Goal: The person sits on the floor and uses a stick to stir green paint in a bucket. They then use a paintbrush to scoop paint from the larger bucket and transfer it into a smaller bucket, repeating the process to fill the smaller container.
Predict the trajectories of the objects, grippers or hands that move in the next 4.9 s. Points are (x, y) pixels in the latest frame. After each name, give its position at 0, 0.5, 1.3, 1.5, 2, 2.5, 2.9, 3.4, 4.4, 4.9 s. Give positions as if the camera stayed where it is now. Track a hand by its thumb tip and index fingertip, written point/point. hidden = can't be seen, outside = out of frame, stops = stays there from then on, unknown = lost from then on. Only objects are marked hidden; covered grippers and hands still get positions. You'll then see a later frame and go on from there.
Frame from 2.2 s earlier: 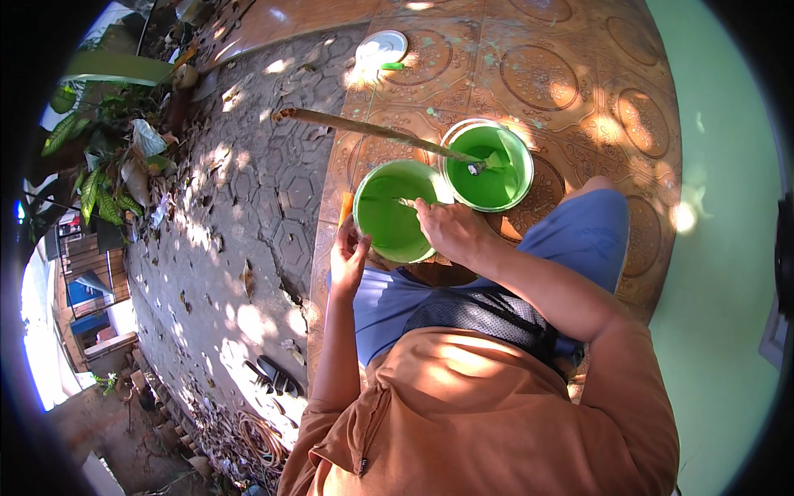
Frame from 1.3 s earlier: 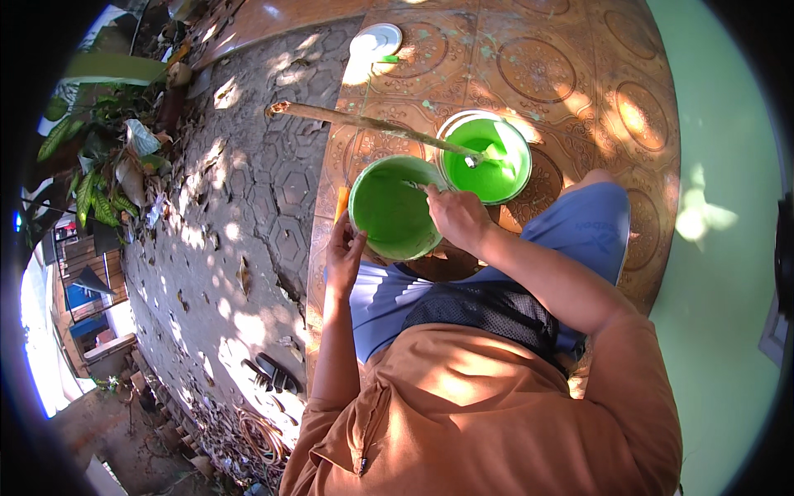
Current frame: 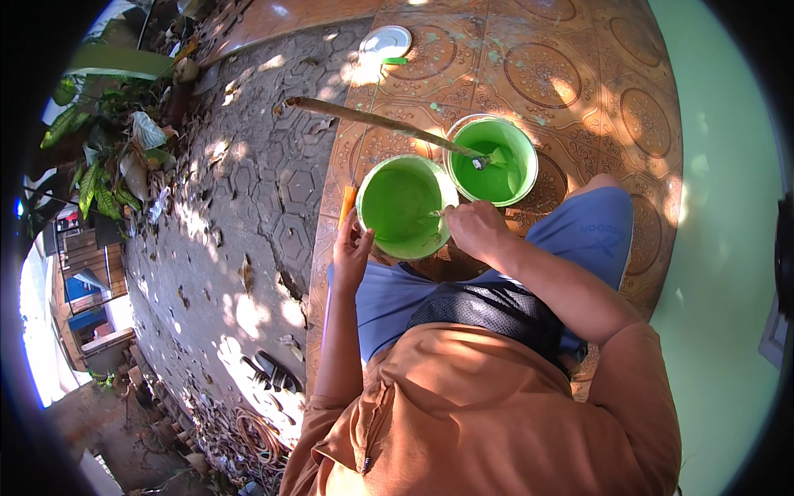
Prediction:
small paintbrush: (437, 213) (446, 192) (439, 213) (433, 203) (440, 197) (431, 205) (432, 189) (437, 210) (441, 205) (430, 196)

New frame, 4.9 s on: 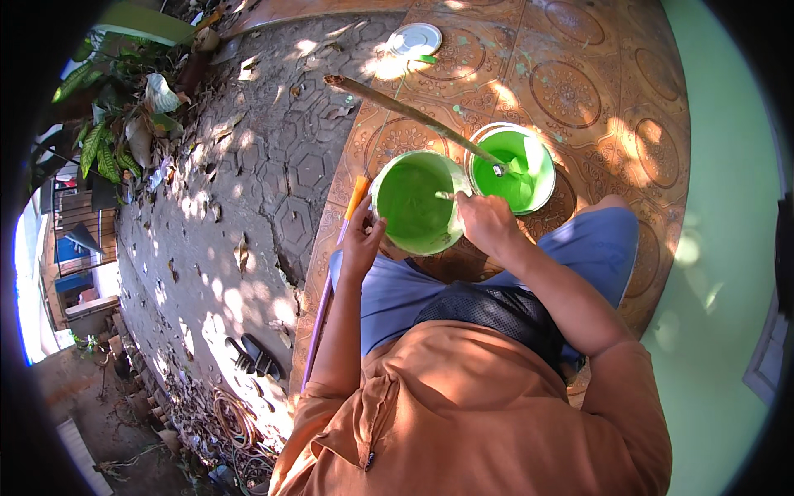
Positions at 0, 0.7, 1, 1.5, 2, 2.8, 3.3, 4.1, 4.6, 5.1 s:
small paintbrush: (448, 196) (446, 214) (454, 209) (445, 206) (455, 184) (449, 184) (442, 206) (446, 213) (455, 195) (446, 219)

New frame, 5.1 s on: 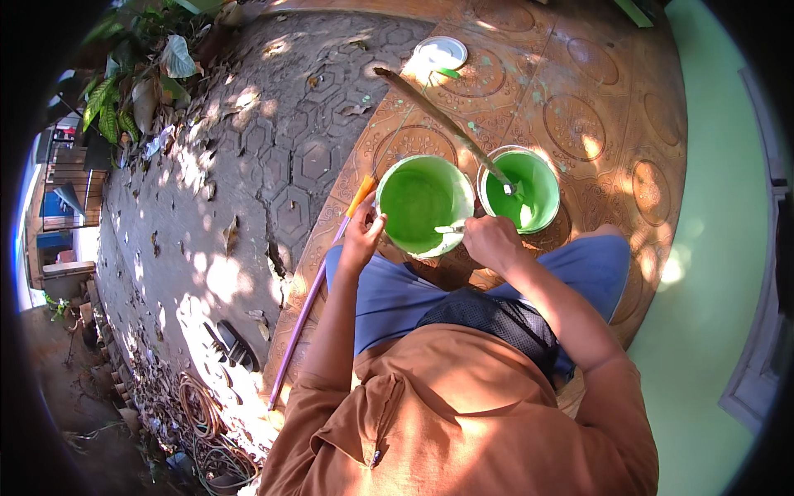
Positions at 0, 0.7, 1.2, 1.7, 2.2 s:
large green paint bucket: (424, 206) (396, 200) stops
small paintbrush: (452, 228) (423, 204) (429, 218) (428, 207) (451, 211)
left hand: (383, 216)/(376, 194) (324, 238)/(331, 236) (371, 325)/(386, 325) (330, 275)/(313, 266) (327, 267)/(321, 262)
right hand: (474, 229)/(477, 232) (444, 207)/(444, 207) (439, 212)/(447, 212) (443, 205)/(452, 200) (446, 218)/(464, 208)

